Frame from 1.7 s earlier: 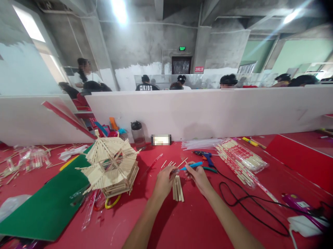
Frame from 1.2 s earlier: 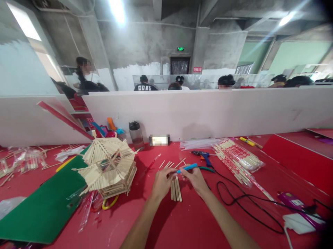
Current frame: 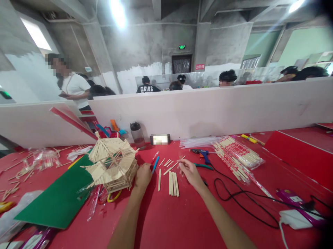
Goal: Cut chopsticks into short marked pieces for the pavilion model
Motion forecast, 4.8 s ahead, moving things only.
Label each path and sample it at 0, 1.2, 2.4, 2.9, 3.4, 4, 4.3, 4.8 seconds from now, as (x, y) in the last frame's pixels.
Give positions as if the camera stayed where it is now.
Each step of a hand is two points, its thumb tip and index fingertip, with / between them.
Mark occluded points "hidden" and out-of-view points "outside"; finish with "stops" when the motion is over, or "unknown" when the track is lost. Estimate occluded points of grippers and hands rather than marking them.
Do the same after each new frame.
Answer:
wooden chopstick: (174, 165) (174, 165) (174, 165) (174, 165) (174, 165) (176, 159) (181, 159) (180, 160)
left hand: (148, 168)/(152, 166) (172, 175)/(178, 172) (99, 194)/(102, 189) (104, 202)/(107, 194) (165, 171)/(166, 171) (169, 168)/(169, 171) (176, 173)/(175, 175) (178, 176)/(176, 177)

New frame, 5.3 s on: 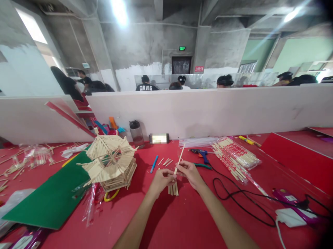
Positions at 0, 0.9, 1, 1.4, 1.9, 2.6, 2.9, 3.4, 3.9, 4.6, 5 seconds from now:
wooden chopstick: (179, 160) (181, 162) (181, 162) (180, 162) (178, 163) (169, 158) (169, 158) (167, 160) (166, 156) (171, 158) (173, 158)
green-handled cutting pliers: (201, 167) (201, 167) (201, 167) (201, 167) (201, 167) (195, 170) (192, 167) (191, 160) (178, 173) (180, 171) (181, 171)
left hand: (177, 176)/(175, 176) (178, 178)/(175, 178) (178, 177)/(175, 178) (178, 175)/(177, 177) (176, 174)/(177, 174) (171, 169)/(171, 169) (171, 168)/(170, 169) (169, 167)/(169, 168) (168, 166)/(168, 165) (171, 169)/(171, 169) (172, 170)/(172, 171)
right hand: (177, 166)/(178, 167) (177, 168)/(177, 167) (177, 168)/(177, 167) (176, 169)/(176, 168) (176, 168)/(175, 167) (192, 169)/(193, 163) (191, 173)/(195, 165) (192, 163)/(191, 159) (178, 171)/(173, 169) (180, 174)/(175, 169) (181, 175)/(176, 170)

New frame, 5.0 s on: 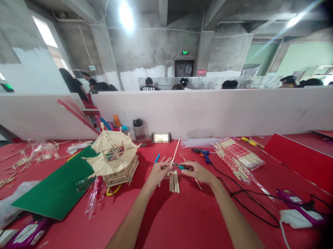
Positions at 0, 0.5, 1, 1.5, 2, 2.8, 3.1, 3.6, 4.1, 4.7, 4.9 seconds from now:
wooden chopstick: (175, 154) (176, 156) (176, 159) (174, 159) (182, 151) (183, 149) (184, 148) (173, 159) stops
green-handled cutting pliers: (183, 167) (184, 169) (186, 174) (185, 173) (189, 167) (191, 164) (191, 164) (184, 174) stops
left hand: (174, 166)/(174, 167) (174, 168)/(175, 170) (175, 169)/(175, 172) (175, 167)/(174, 170) (167, 170)/(165, 171) (170, 162)/(171, 161) (172, 157)/(172, 158) (174, 170)/(177, 161) (173, 169)/(177, 162) (174, 170)/(176, 160) (176, 170)/(177, 159)
right hand: (182, 171)/(177, 166) (184, 173)/(180, 168) (185, 171)/(181, 171) (183, 172)/(180, 171) (187, 162)/(185, 163) (189, 160)/(185, 159) (188, 159)/(185, 158) (184, 172)/(178, 171) (184, 172)/(179, 173) (184, 172)/(178, 171) (185, 173)/(179, 170)

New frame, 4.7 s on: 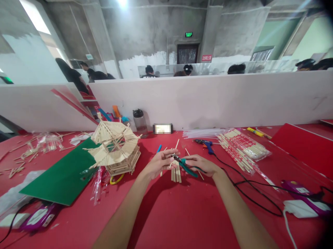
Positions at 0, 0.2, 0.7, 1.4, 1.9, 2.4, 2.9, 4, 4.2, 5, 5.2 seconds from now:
wooden chopstick: (174, 154) (174, 153) (185, 156) (187, 157) (185, 156) stops
green-handled cutting pliers: (185, 165) (185, 166) (193, 166) stops
left hand: (175, 160)/(178, 151) (177, 161)/(179, 150) (190, 170)/(191, 155) (190, 170)/(192, 155) (191, 169)/(191, 154) (188, 167)/(189, 153) (188, 165)/(190, 154) stops
right hand: (186, 163)/(180, 162) (187, 164)/(180, 161) (196, 173)/(186, 163) (197, 174)/(187, 164) (196, 173)/(185, 163) (194, 173)/(185, 164) (194, 171)/(185, 162) (193, 170)/(183, 162) (193, 169)/(184, 162) stops

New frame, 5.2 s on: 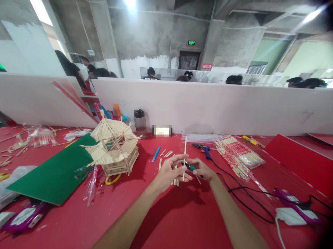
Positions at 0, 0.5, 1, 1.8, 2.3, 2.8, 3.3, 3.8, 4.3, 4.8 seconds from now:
wooden chopstick: (185, 158) (184, 157) (178, 154) (175, 149) (184, 141) (185, 140) (183, 139) (174, 136) (190, 145) (183, 160)
green-handled cutting pliers: (191, 168) (190, 168) (185, 166) (179, 164) (182, 157) (183, 156) (182, 156) (196, 156) (207, 162) (207, 162)
bunch of short chopstick pieces: (167, 154) (167, 154) (167, 154) (167, 154) (167, 154) (167, 154) (167, 154) (167, 154) (167, 154) (174, 155)
left hand: (187, 167)/(188, 157) (189, 170)/(189, 158) (180, 167)/(182, 157) (173, 163)/(175, 151) (179, 144)/(180, 150) (179, 144)/(179, 149) (178, 143)/(178, 148) (171, 141)/(169, 146) (181, 154)/(182, 159) (172, 152)/(176, 148)
right hand: (193, 174)/(185, 166) (192, 174)/(184, 165) (185, 171)/(178, 163) (174, 166)/(173, 161) (178, 158)/(179, 158) (179, 156)/(180, 157) (179, 156)/(181, 156) (192, 157)/(198, 156) (189, 151)/(186, 153) (183, 166)/(184, 165)

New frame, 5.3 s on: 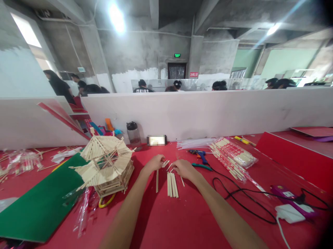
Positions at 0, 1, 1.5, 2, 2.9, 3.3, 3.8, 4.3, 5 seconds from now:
bunch of short chopstick pieces: (166, 164) (170, 166) (171, 163) (172, 164) (171, 162) (171, 162) stops
left hand: (162, 164)/(166, 161) (168, 167)/(168, 164) (169, 167)/(169, 165) (168, 167)/(169, 166) (172, 164)/(169, 166) (171, 164)/(170, 166) (175, 161)/(174, 160) (176, 162)/(176, 158) (170, 156)/(170, 153)
right hand: (176, 169)/(174, 171) (174, 162)/(172, 160) (173, 165)/(171, 162) (173, 163)/(175, 165) (172, 161)/(174, 164) (173, 159)/(171, 159) (172, 156)/(171, 156) (173, 157)/(171, 157) (174, 154)/(173, 155)

